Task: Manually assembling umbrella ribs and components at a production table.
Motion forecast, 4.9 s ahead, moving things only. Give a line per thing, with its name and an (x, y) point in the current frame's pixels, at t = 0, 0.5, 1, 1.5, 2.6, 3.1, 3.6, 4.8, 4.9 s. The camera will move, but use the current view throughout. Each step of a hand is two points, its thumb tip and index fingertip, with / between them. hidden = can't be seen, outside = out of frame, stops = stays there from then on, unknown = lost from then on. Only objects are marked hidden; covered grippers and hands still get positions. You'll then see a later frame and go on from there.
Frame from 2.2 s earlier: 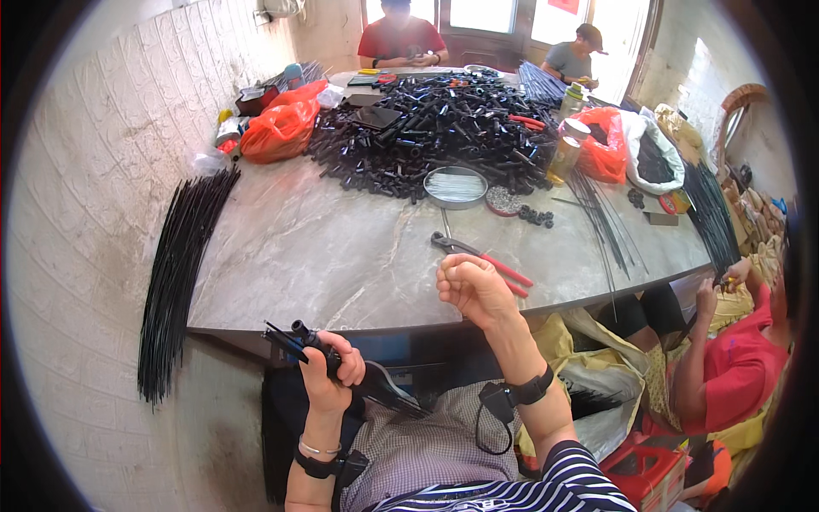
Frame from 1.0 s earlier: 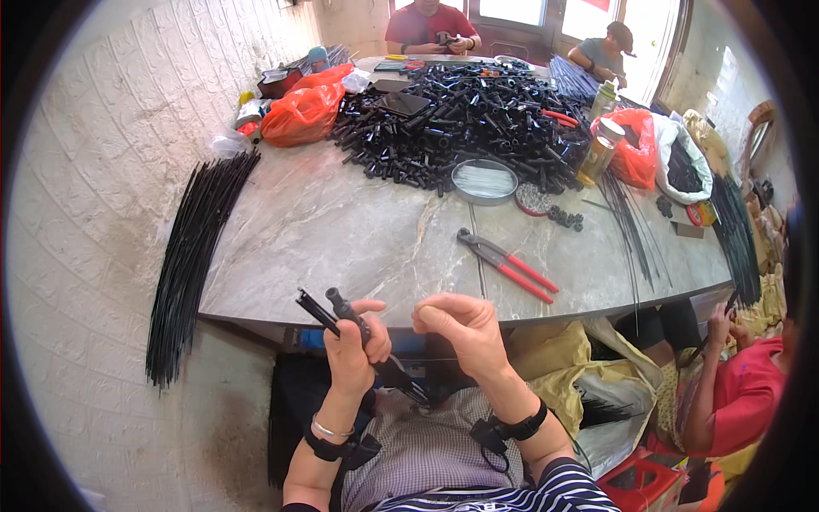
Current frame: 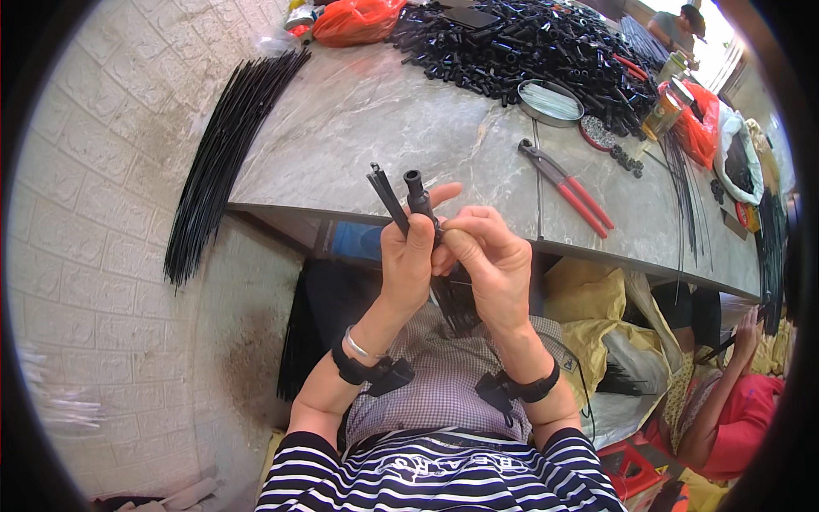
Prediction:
black umbrella rib bundle: (438, 275) (441, 280) (442, 285) (446, 275) (421, 259) (422, 276) (427, 282) (435, 275) (432, 275)
red-handled pincers: (564, 186) (564, 186) (564, 186) (564, 186) (525, 246) (476, 303) (481, 311) (486, 293) (481, 291)
left hand: (413, 220)/(452, 190) (417, 224)/(456, 193) (422, 229)/(457, 199) (419, 221)/(462, 205) (376, 192)/(427, 217) (386, 217)/(449, 228) (396, 237)/(457, 240) (407, 209)/(469, 224) (399, 204)/(468, 220)
right hand: (451, 235)/(444, 228) (453, 236)/(444, 230) (451, 240)/(444, 236) (453, 233)/(459, 225) (534, 273)/(519, 262) (495, 321)/(475, 314) (500, 325)/(485, 331) (490, 322)/(494, 326) (486, 319)/(490, 322)

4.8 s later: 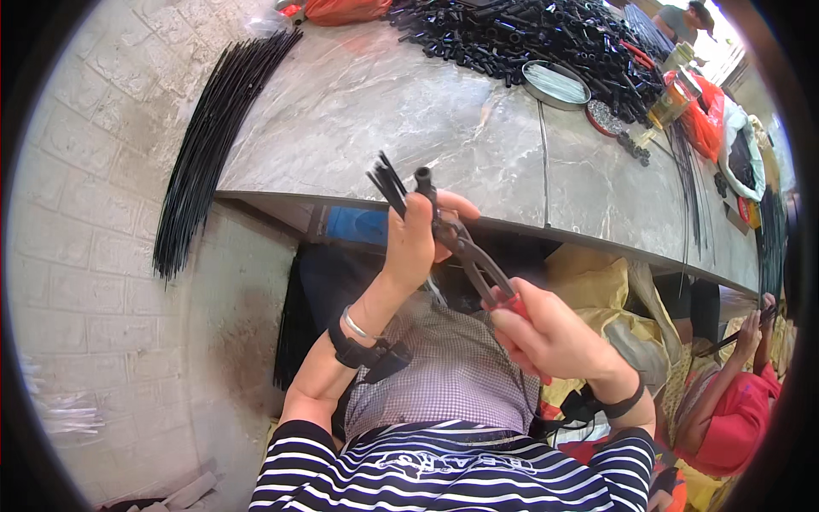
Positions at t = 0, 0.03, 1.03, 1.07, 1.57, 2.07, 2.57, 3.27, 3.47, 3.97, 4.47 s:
black umbrella rib bundle: (438, 266) (435, 266) (361, 280) (383, 289) (392, 307) (392, 316) (433, 284) (554, 316) (524, 331) (518, 329) (520, 323)
red-handled pincers: (493, 285) (487, 283) (597, 188) stops
left hand: (409, 196)/(473, 210) (400, 190)/(471, 206) (132, 270)/(154, 277) (137, 274)/(159, 280) (152, 320)/(174, 321) (157, 341)/(175, 339) (191, 305)/(219, 317) (497, 286)/(506, 273) (555, 249)/(568, 193) (562, 247)/(575, 208) (565, 245)/(566, 221)
right hand: (497, 316)/(499, 319) (492, 313)/(495, 315) (515, 315)/(497, 298) (515, 301)/(498, 285) (528, 287)/(522, 271) (530, 292)/(525, 278) (517, 290)/(533, 249) (575, 276)/(555, 260) (538, 297)/(516, 278) (535, 271)/(507, 253) (528, 265)/(512, 244)

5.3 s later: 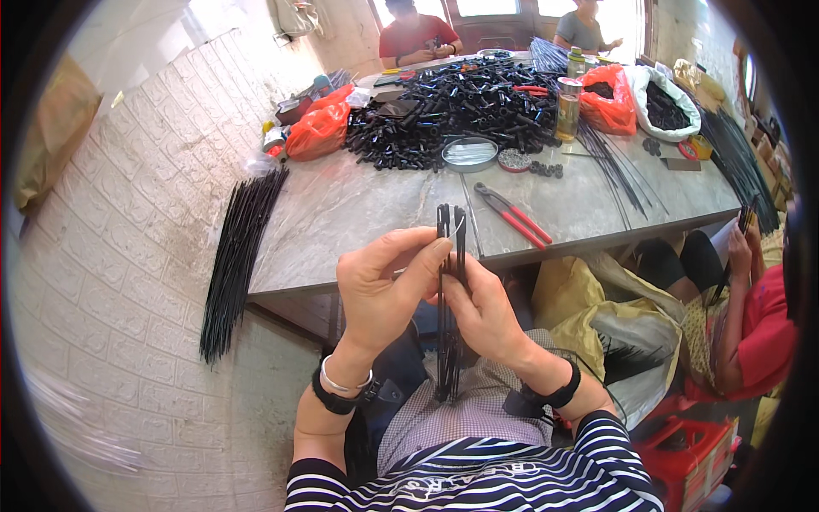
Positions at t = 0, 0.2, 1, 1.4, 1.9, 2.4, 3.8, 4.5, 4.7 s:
black umbrella rib bundle: (449, 307) (451, 307) (448, 310) (440, 314) (432, 305) (440, 291) (419, 276) (424, 254) (423, 253)
left hand: (438, 249)/(435, 231) (440, 250)/(437, 235) (439, 245)/(439, 212) (430, 246)/(442, 215) (426, 239)/(433, 215) (439, 220)/(438, 197) (406, 223)/(418, 211) (407, 220)/(411, 209) (405, 220)/(409, 207)
right hand: (444, 276)/(431, 269) (444, 279)/(431, 269) (449, 296)/(423, 280) (444, 306)/(412, 298) (436, 276)/(420, 280) (441, 259)/(430, 263) (418, 262)/(408, 250) (543, 178)/(544, 171) (544, 184)/(544, 180)

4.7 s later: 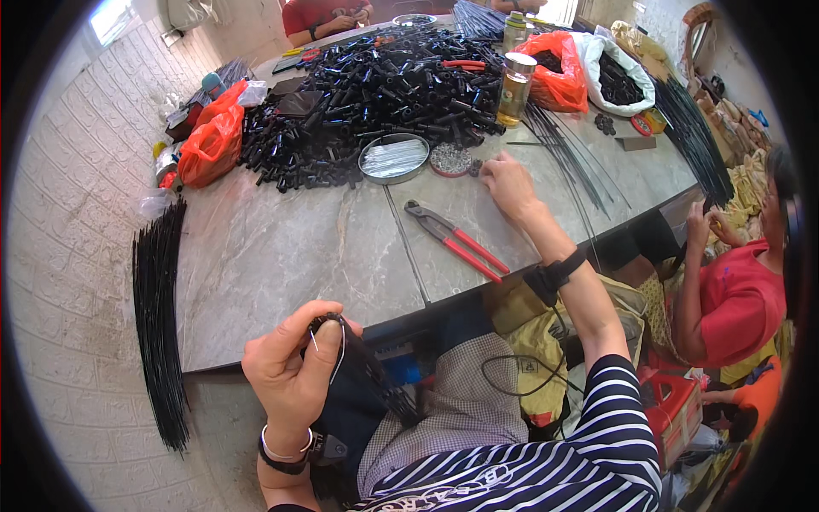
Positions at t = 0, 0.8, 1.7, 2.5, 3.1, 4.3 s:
black umbrella rib bundle: (366, 366) (365, 374) (369, 378) (369, 383) (371, 384) (373, 398)
small black plastic notch cap: (479, 168) (503, 198) (504, 198) (505, 200) (506, 201) (344, 323)
left hand: (332, 322)/(333, 301) (314, 325)/(318, 305) (316, 327)/(317, 305) (321, 332)/(318, 308) (325, 336)/(321, 311) (352, 337)/(349, 296)
right hand: (486, 180)/(486, 174) (511, 204)/(502, 186) (511, 203)/(504, 191) (507, 199)/(514, 196) (519, 196)/(519, 183) (366, 332)/(343, 311)

